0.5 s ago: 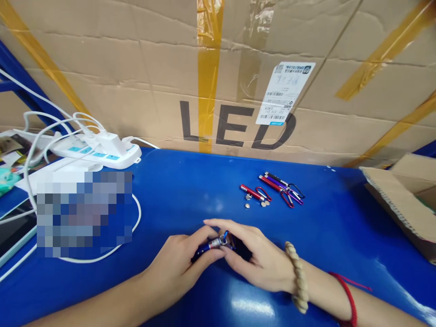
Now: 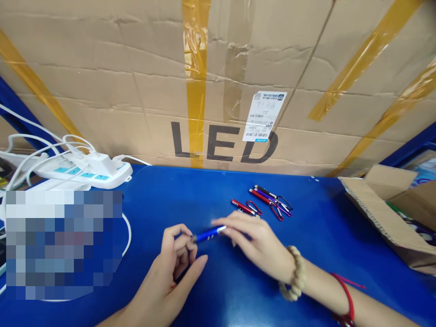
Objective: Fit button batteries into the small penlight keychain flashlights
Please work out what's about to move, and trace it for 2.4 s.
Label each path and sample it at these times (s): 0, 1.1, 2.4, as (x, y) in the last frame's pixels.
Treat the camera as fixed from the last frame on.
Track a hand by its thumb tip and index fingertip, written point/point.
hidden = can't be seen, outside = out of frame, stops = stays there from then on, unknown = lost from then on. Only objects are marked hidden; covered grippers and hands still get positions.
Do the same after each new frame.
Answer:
blue penlight flashlight: (208, 234) (265, 190) hidden
left hand: (201, 253)/(193, 240) (191, 235)/(192, 242) (195, 244)/(194, 253)
right hand: (225, 227)/(212, 222) (269, 183)/(267, 185) (243, 204)/(247, 206)

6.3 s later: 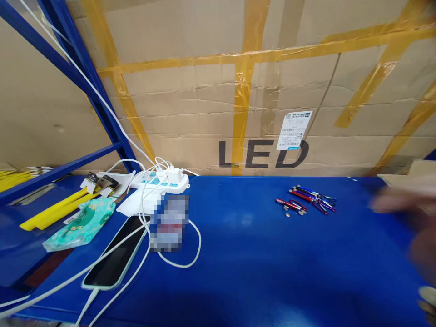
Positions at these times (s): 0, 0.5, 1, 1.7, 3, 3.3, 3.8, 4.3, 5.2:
red penlight flashlight: (285, 203) (286, 204) (284, 201) (254, 237) (254, 236) (255, 237) (253, 241) (250, 233) (250, 233)
silver button battery: (287, 215) (287, 215) (287, 215) hidden (271, 239) (270, 226) (262, 237) hidden hidden

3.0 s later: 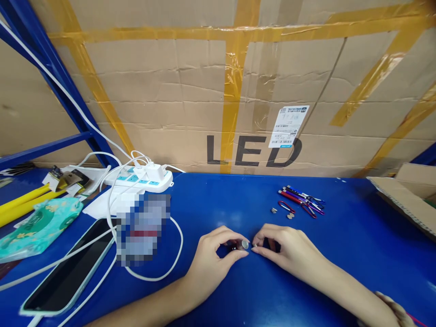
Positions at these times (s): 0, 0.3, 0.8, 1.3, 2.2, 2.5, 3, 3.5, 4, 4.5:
silver button battery: (255, 245) (255, 234) (246, 246) hidden hidden hidden hidden hidden hidden hidden
silver button battery: (289, 216) (289, 216) (289, 216) hidden hidden hidden (253, 247) (251, 243) hidden hidden
left hand: (246, 250)/(250, 249) (248, 253)/(252, 246) (248, 253)/(253, 248) (243, 246)/(244, 244) (243, 246)/(244, 242) (242, 246)/(244, 242) (246, 249)/(251, 247) (246, 252)/(252, 248) (246, 250)/(252, 249) (243, 244)/(245, 243)
right hand: (255, 244)/(256, 248) (260, 237)/(252, 236) (252, 253)/(244, 250) (278, 220)/(274, 214) (290, 217)/(286, 217) (291, 219)/(287, 222) (262, 252)/(252, 248) (263, 249)/(252, 247) (258, 252)/(252, 251) (295, 214)/(292, 216)

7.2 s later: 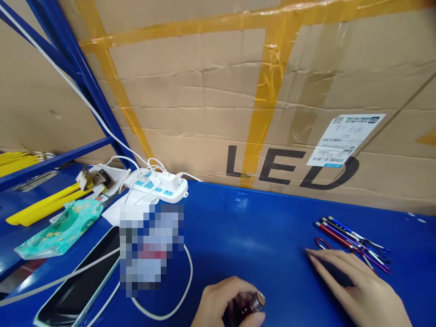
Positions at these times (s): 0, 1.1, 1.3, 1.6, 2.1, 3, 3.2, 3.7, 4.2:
red penlight flashlight: hidden (262, 304) (278, 305) (276, 301) (278, 319) (271, 308) (270, 302) (272, 316) (276, 326)
silver flashlight end cap: hidden (291, 298) (298, 297) (295, 297) (296, 311) (287, 304) (286, 299) (293, 314) (291, 322)
right hand: (314, 263)/(307, 253) (291, 291)/(283, 289) (294, 291)/(287, 285) (290, 294)/(285, 287) (288, 311)/(287, 315) (282, 305)/outside (289, 302)/(284, 293) (293, 311)/outside (276, 314)/outside

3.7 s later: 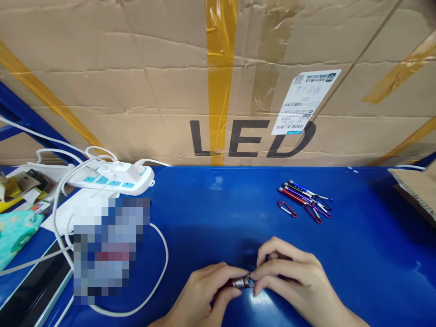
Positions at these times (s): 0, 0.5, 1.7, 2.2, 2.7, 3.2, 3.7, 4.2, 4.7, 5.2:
red penlight flashlight: (235, 283) (238, 290) (225, 272) (234, 282) (239, 291) (240, 297) (235, 287) (229, 270) (217, 258) (235, 223)
silver flashlight end cap: (249, 282) (248, 289) (243, 269) (247, 282) (251, 291) (249, 297) (247, 287) (240, 268) (228, 256) (253, 218)
left hand: (236, 282)/(252, 282) (236, 289)/(239, 306) (232, 275)/(245, 268) (235, 282)/(249, 282) (234, 287)/(238, 305) (237, 290)/(237, 314) (237, 289)/(251, 281) (230, 273)/(243, 268) (226, 258)/(238, 255) (240, 223)/(251, 223)
right hand: (251, 276)/(250, 290) (237, 282)/(252, 291) (248, 275)/(245, 268) (257, 277)/(248, 282) (253, 283)/(255, 298) (238, 295)/(251, 304) (242, 281)/(253, 302) (252, 272)/(244, 259) (249, 253)/(232, 252) (263, 216)/(254, 219)

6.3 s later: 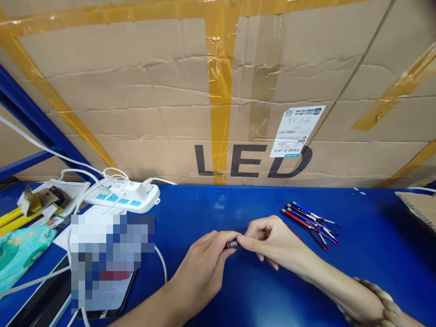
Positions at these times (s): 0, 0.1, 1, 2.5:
red penlight flashlight: (231, 244) (229, 243) (235, 258) (233, 256)
silver flashlight end cap: (238, 243) (238, 241) (246, 255) (246, 256)
left hand: (230, 246)/(245, 243) (230, 245)/(245, 241) (235, 259)/(239, 269) (236, 256)/(244, 266)
right hand: (231, 244)/(245, 251) (232, 241)/(243, 246) (239, 253)/(248, 259) (254, 249)/(251, 258)

